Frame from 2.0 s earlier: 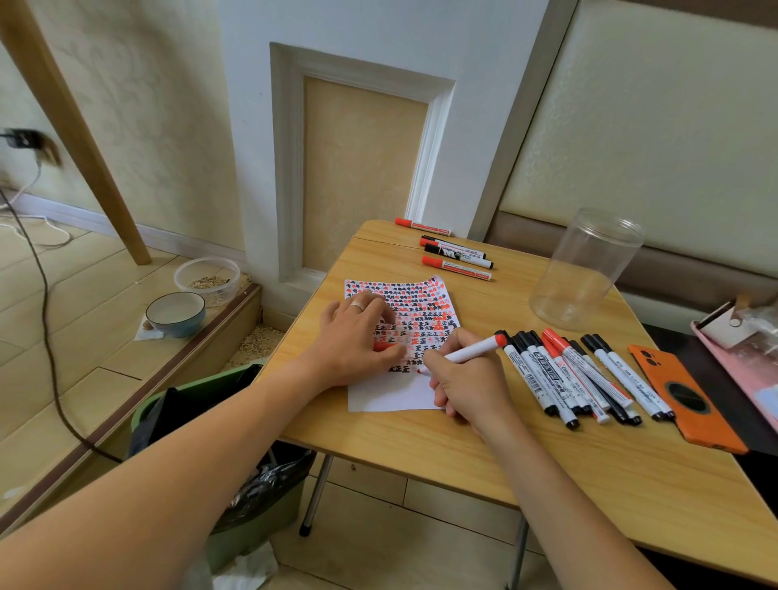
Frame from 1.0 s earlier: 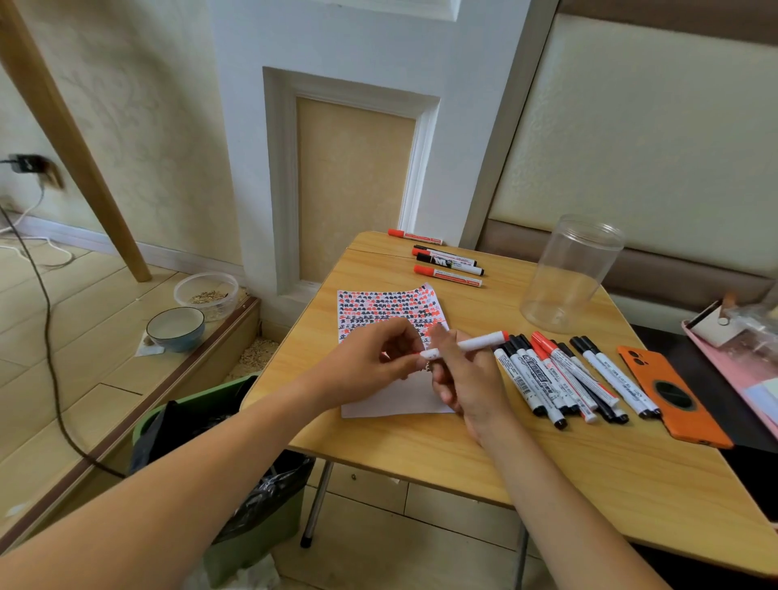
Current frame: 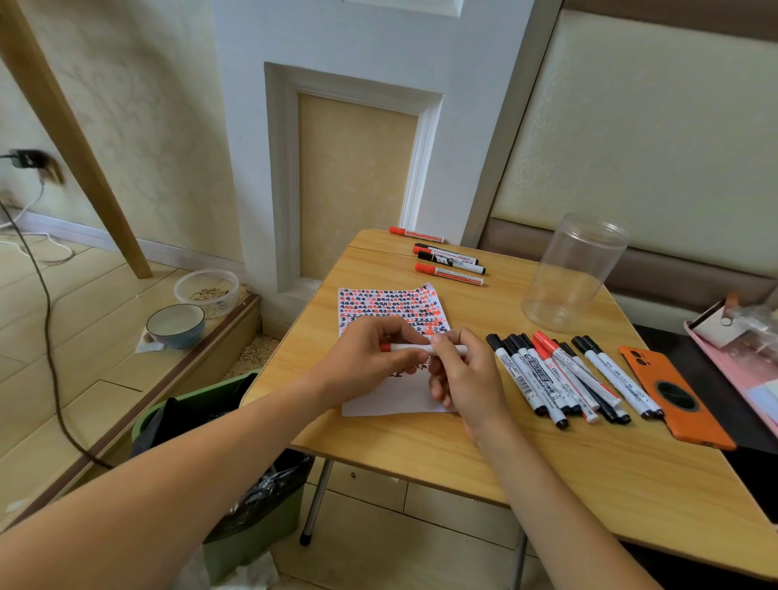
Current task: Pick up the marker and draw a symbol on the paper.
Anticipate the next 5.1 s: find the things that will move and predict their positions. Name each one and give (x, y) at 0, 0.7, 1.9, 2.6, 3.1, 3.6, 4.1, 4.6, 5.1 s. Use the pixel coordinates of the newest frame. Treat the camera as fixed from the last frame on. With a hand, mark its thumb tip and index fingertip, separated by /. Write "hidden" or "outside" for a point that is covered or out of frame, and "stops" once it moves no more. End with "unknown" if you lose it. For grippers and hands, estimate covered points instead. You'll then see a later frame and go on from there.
white marker with red cap: (423, 349) (302, 290) hidden hidden hidden hidden hidden hidden hidden
red-capped marker with red label: (450, 274) (450, 274) (450, 274) (450, 274) (440, 273) (420, 335) (414, 355) (422, 359) (432, 361)
left hand: (424, 353)/(422, 349) (292, 300)/(302, 304) (357, 322)/(374, 303) (380, 305)/(386, 297) (379, 308)/(384, 297) (405, 320)/(409, 329) (408, 345)/(400, 364) (408, 343)/(394, 361) (389, 328)/(389, 321)
right hand: (434, 337)/(434, 356) (377, 339)/(380, 316) (374, 344)/(380, 319) (439, 274)/(435, 264) (439, 267)/(440, 265) (416, 338)/(410, 329) (405, 361)/(416, 357) (399, 362)/(417, 355) (424, 359)/(430, 345)

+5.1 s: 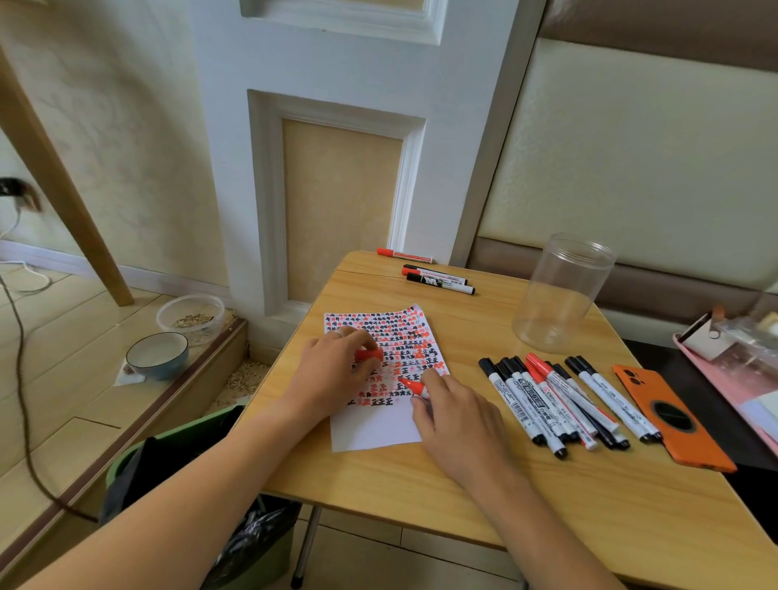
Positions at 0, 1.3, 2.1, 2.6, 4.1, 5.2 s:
red-capped marker with red label: (424, 391) (441, 377) (441, 379) (443, 380) (440, 382) (451, 378)
left hand: (379, 356)/(378, 348) (369, 379)/(358, 340) (374, 384)/(358, 339) (374, 384)/(357, 340) (374, 384)/(359, 341) (400, 396)/(404, 385)
right hand: (416, 390)/(422, 374) (412, 370)/(415, 371) (405, 377)/(415, 391) (407, 378)/(417, 390) (406, 384)/(418, 393) (405, 371)/(422, 374)

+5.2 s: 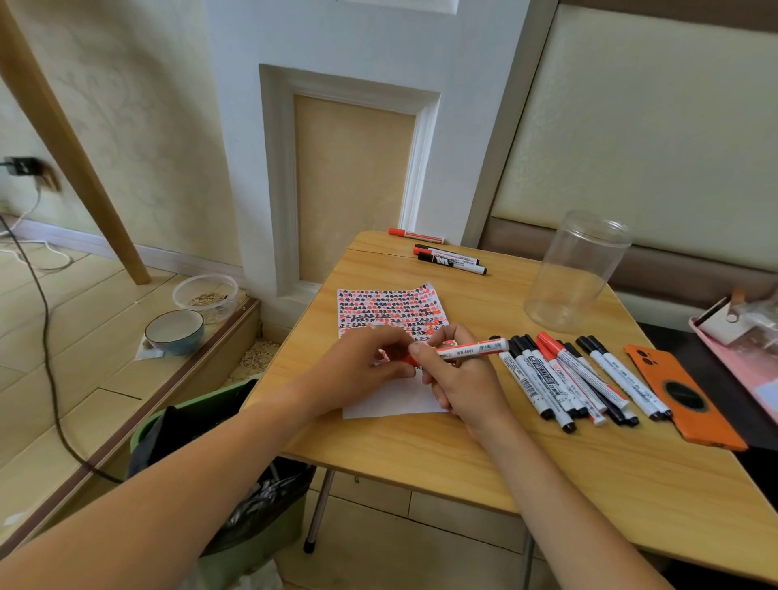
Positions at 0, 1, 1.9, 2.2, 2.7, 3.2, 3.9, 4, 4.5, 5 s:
red-capped marker with red label: (462, 352) (408, 358) (403, 358) (402, 356) (402, 367) (492, 366) (512, 381) stops
left hand: (411, 369)/(415, 359) (413, 376)/(407, 352) (402, 365)/(387, 362) (402, 363)/(389, 360) (396, 368)/(397, 353) (376, 341)/(378, 325) (383, 325)/(385, 309) (378, 311)/(382, 292) (371, 306)/(375, 290) (370, 305)/(374, 289)
right hand: (416, 345)/(432, 349) (417, 340)/(419, 354) (404, 354)/(414, 361) (404, 352)/(413, 361) (404, 374)/(410, 369) (498, 373)/(497, 369) (444, 361)/(439, 362) (436, 366)/(429, 370) (449, 273)/(438, 277) (450, 269)/(452, 258)

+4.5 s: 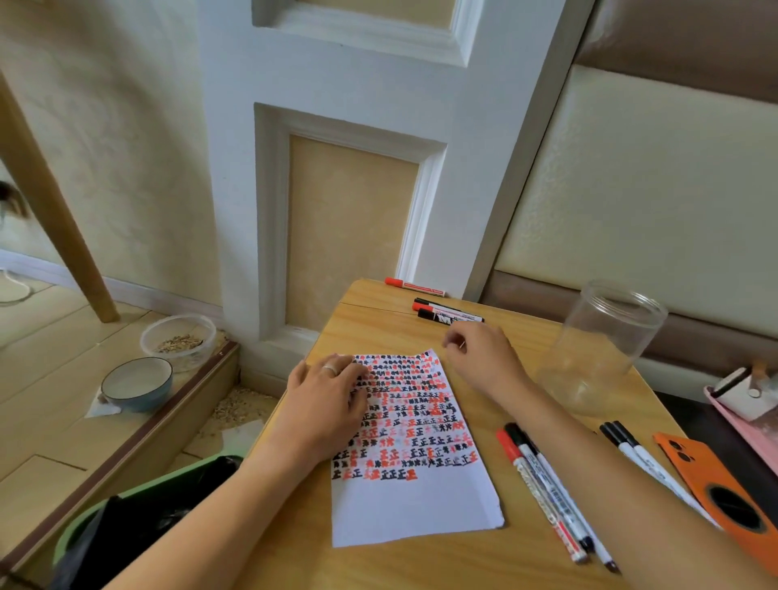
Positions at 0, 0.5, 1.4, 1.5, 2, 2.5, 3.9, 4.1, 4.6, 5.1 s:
black and white marker: (447, 320) (447, 327) (436, 468) (443, 473) (445, 476) (455, 481) (488, 434) (485, 443) stops
left hand: (365, 382)/(370, 359) (365, 380)/(370, 359) (430, 449)/(411, 475) (433, 448)/(412, 475) (429, 452)/(406, 473) (397, 417)/(394, 409) (384, 445)/(367, 394) stops
right hand: (455, 342)/(442, 344) (452, 329)/(454, 317) (431, 475)/(433, 466) (430, 480)/(435, 467) (429, 489)/(447, 481) (438, 476)/(451, 464) (430, 434)/(440, 446) (432, 441)/(444, 449) (431, 444)/(443, 450) (431, 451)/(442, 456)

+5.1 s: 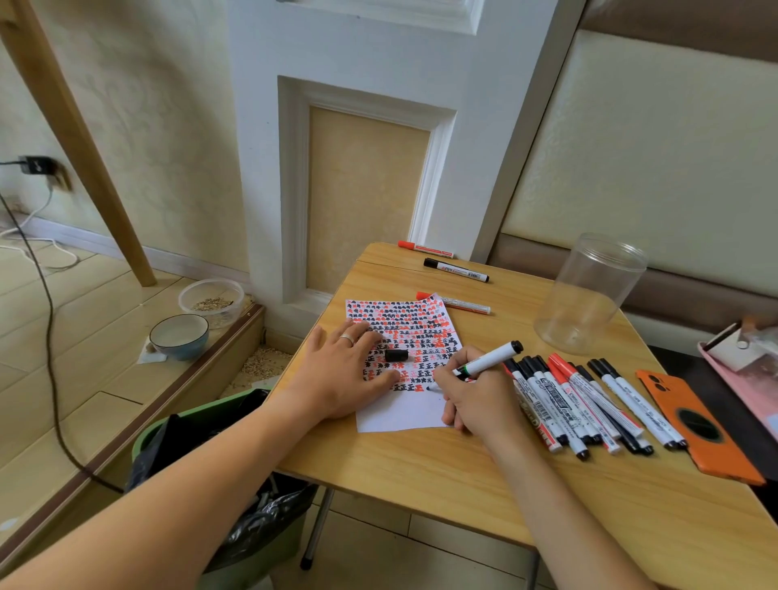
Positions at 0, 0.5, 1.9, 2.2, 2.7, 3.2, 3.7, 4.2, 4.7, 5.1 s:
black and white marker: (479, 364) (482, 363) (487, 361) (490, 360) (483, 357) (434, 356) (438, 359) (394, 352) (233, 355) (234, 446)
left hand: (397, 367)/(382, 330) (397, 365)/(382, 329) (413, 368)/(425, 360) (415, 368)/(424, 358) (432, 364)/(431, 361) (435, 367)/(433, 346) (432, 359)/(429, 356) (378, 358)/(387, 343) (211, 381)/(207, 371) (231, 446)/(211, 444)
right hand: (437, 370)/(446, 374) (440, 365)/(449, 371) (443, 351)/(451, 361) (445, 352)/(454, 363) (457, 338)/(447, 354) (458, 349)/(457, 359) (456, 352)/(458, 360) (445, 356)/(455, 340) (359, 351)/(360, 329) (353, 355)/(354, 333)

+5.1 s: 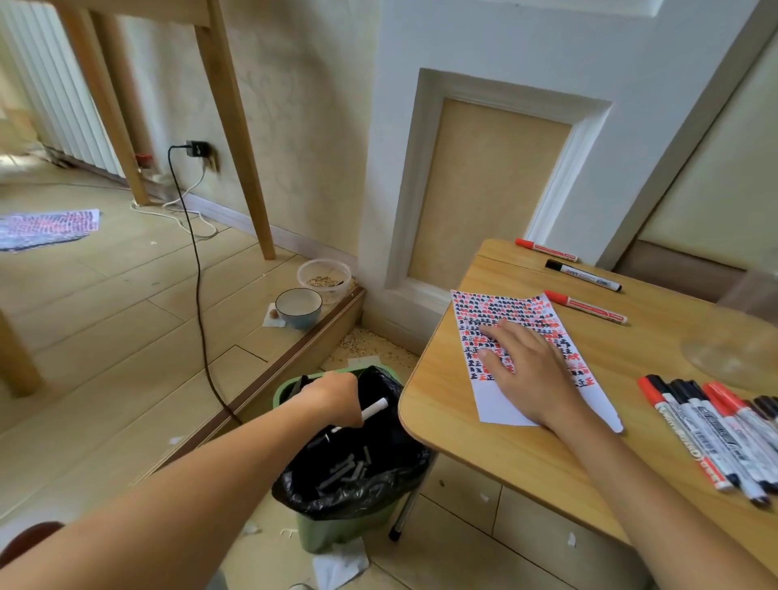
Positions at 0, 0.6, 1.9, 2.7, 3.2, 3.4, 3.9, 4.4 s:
red-capped marker with red label: (586, 308) (586, 308) (575, 356) (593, 385) (602, 385) (617, 361) (653, 360) (632, 384)
paper with red and black symbols: (523, 358) (523, 358) (537, 372) stops
left hand: (360, 413)/(345, 408) (469, 329)/(486, 307) (551, 347)/(546, 312) (587, 367)/(556, 381) (539, 364)/(533, 357) (538, 367)/(537, 353) (537, 366)/(527, 339) (550, 376)/(527, 339)
right hand: (484, 348)/(483, 326) (512, 339)/(504, 326) (573, 360)/(570, 351) (578, 387)/(576, 376) (604, 383)/(593, 381) (616, 366)/(607, 352) (608, 346)/(606, 337) (574, 368)/(585, 382)

